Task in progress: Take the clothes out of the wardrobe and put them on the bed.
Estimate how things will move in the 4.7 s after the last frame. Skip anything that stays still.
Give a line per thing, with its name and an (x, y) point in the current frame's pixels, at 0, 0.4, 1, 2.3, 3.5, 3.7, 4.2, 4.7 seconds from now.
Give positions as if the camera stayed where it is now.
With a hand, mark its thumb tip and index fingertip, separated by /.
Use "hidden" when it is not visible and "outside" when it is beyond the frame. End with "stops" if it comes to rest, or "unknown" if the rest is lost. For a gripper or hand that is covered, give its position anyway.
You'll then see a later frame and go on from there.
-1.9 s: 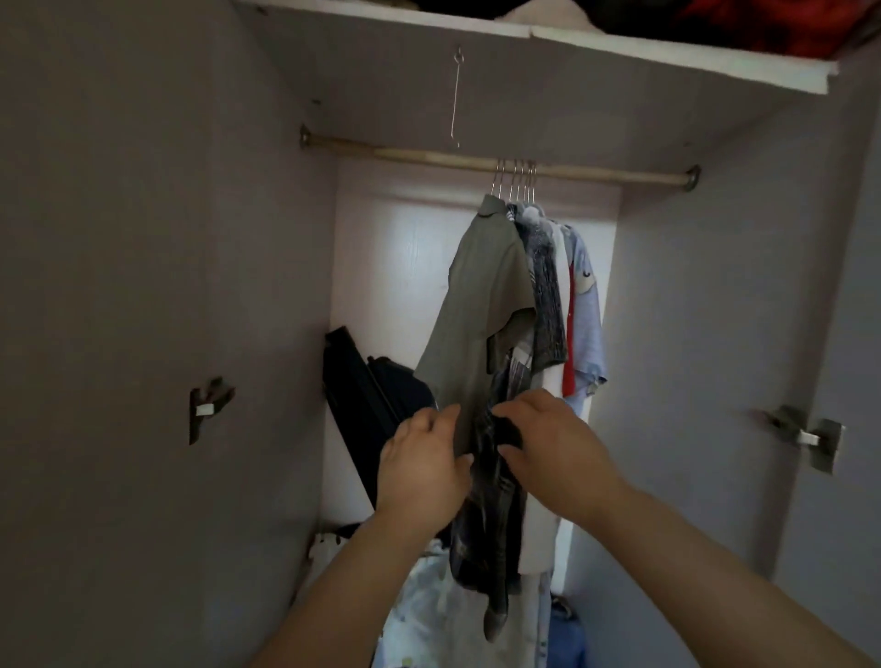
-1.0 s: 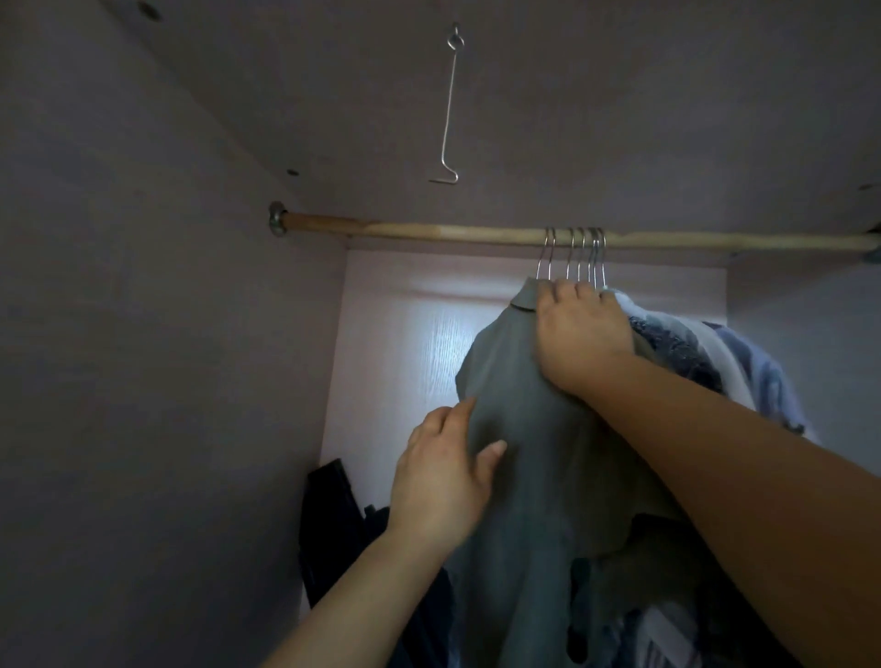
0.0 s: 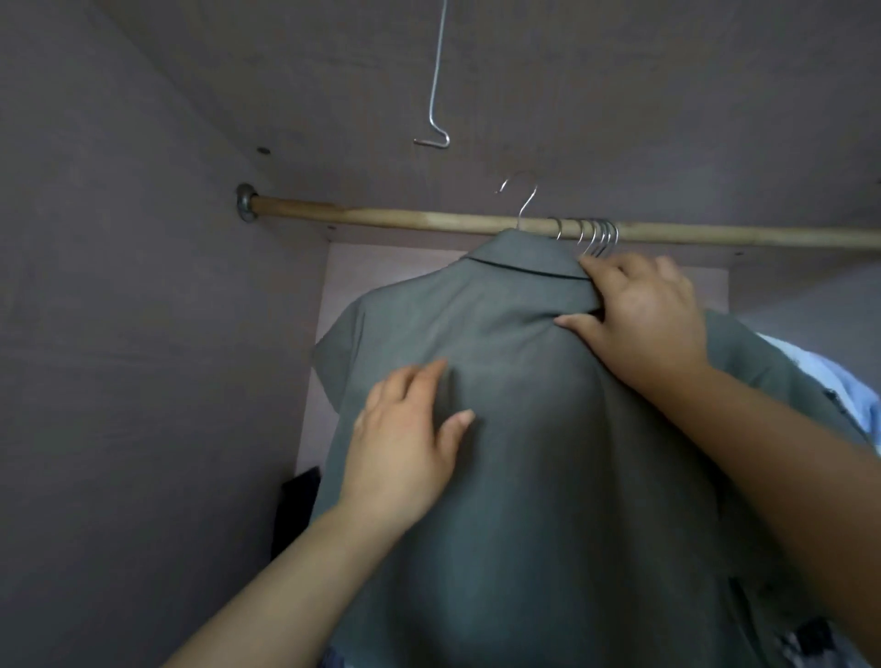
olive green short-sleeved shirt on hanger: (537, 482) outside hidden hidden hidden hidden hidden hidden
left hand: (469, 405)/(439, 354) (440, 515)/(385, 409) unknown
right hand: (560, 315)/(588, 258) (539, 525)/(546, 443) unknown

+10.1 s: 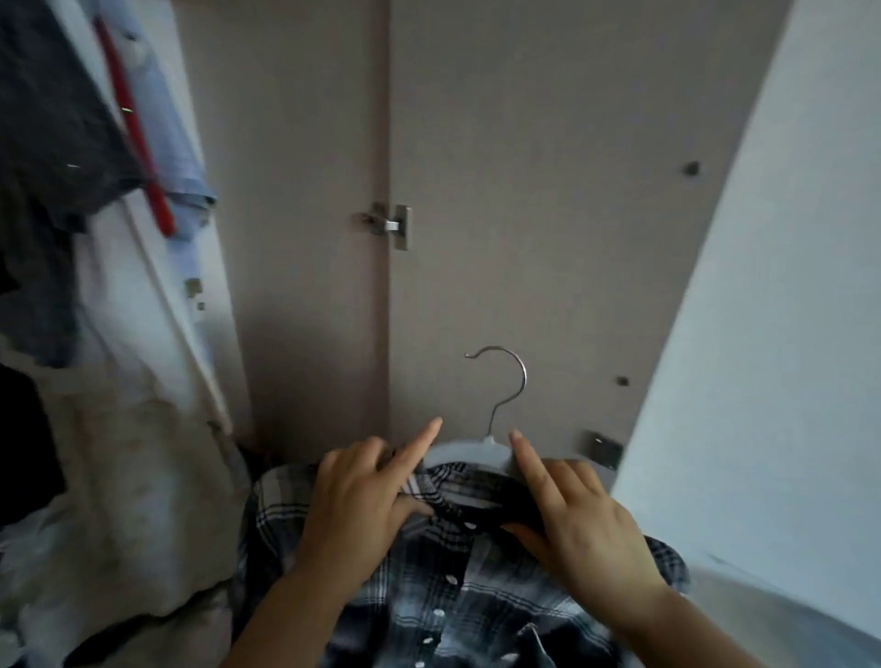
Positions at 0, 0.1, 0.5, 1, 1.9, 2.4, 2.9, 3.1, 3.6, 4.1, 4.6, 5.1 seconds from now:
black and grey plaid shirt on hanger: (461, 599) (544, 652) outside hidden hidden hidden hidden hidden hidden hidden hidden hidden
left hand: (431, 524)/(432, 414) (517, 566)/(529, 445) outside unknown
right hand: (499, 544)/(518, 432) (597, 602)/(621, 477) unknown

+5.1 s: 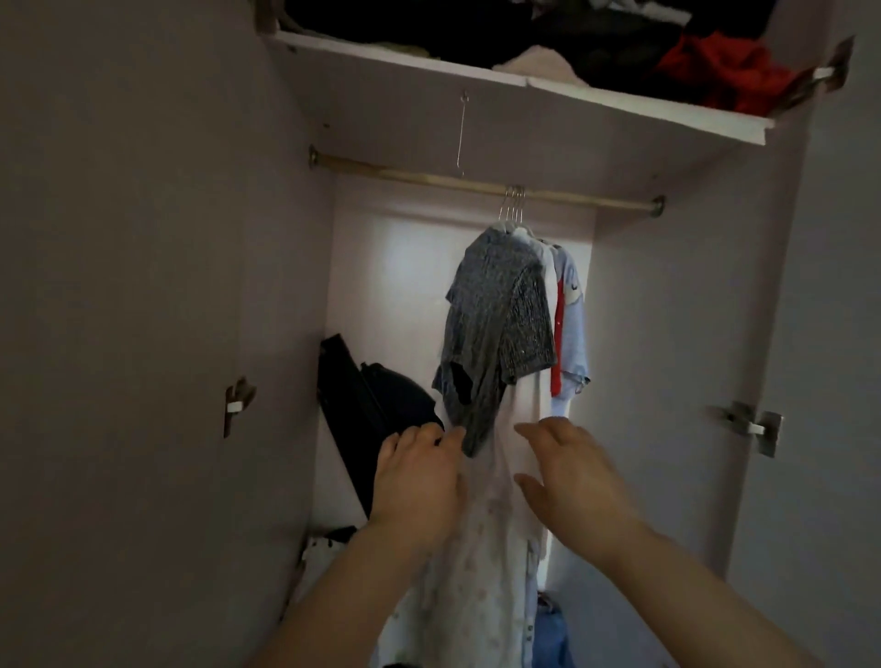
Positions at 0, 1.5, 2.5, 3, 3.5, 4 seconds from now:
dark grey speckled top on hanger: (491, 324) (503, 321) (481, 339) (494, 386) (638, 542) hidden
left hand: (465, 457)/(463, 405) (474, 321)/(474, 290) (470, 280)/(439, 236) (483, 332)/(459, 291) (644, 489)/(616, 413) unknown
right hand: (516, 476)/(513, 425) (529, 251)/(527, 231) (503, 275)/(491, 256) (521, 331)/(514, 299) (699, 499)/(703, 446) unknown

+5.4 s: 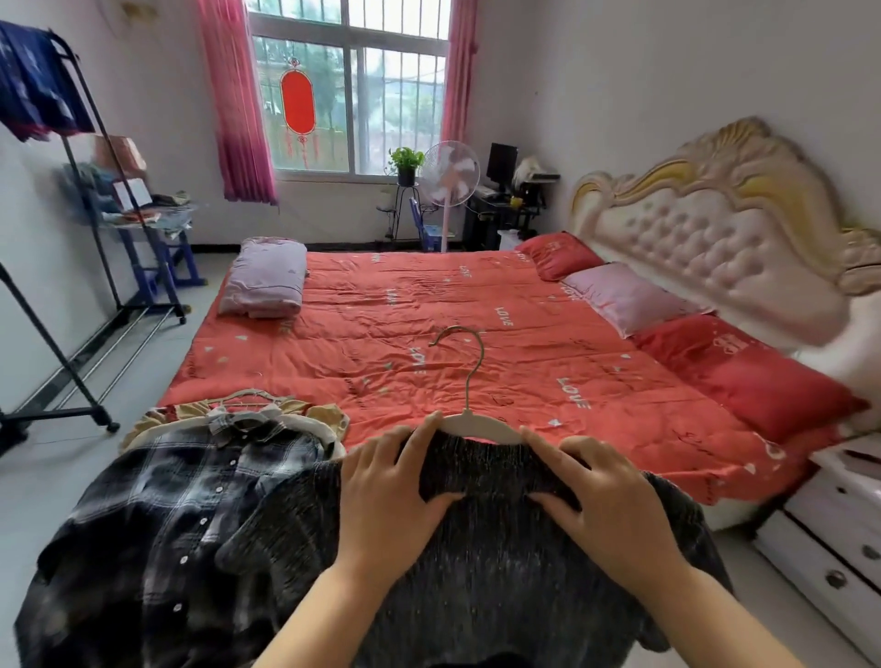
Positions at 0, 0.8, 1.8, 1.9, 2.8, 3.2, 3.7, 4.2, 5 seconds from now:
dark grey speckled top on hanger: (489, 592) (455, 461) (423, 444) (417, 441) hidden hidden hidden hidden hidden
left hand: (465, 504)/(436, 416) (436, 381)/(419, 342) (395, 373)/(382, 358) (390, 368)/(376, 354) outside unknown
right hand: (531, 503)/(532, 423) (466, 380)/(461, 344) (427, 373)/(419, 366) (420, 367)/(411, 361) outside unknown

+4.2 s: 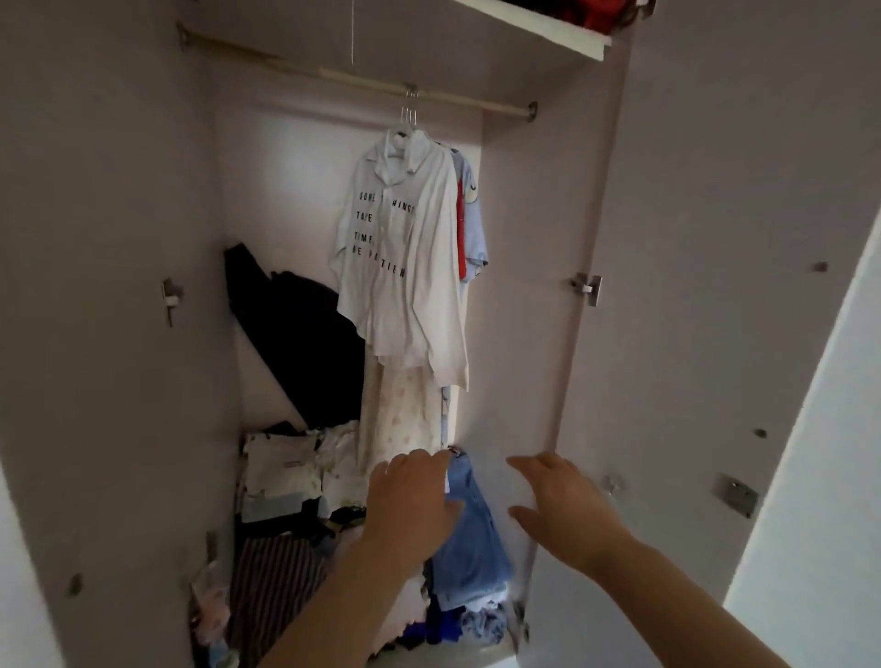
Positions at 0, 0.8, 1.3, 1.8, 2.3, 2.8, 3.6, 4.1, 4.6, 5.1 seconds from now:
white shirt with black lettering on hanger: (402, 255) (402, 255) (416, 243) (419, 239) (417, 281) (476, 404) outside hidden hidden hidden
left hand: (462, 482)/(450, 436) (399, 248)/(391, 220) (387, 193)/(378, 167) (378, 181)/(370, 156) (401, 204)/(383, 169) (467, 318)/(452, 286) outside/(807, 585) unknown
right hand: (512, 493)/(499, 443) (415, 230)/(407, 205) (399, 143)/(399, 121) (410, 148)/(419, 119) (422, 204)/(432, 174) (486, 316)/(499, 292) outside unknown

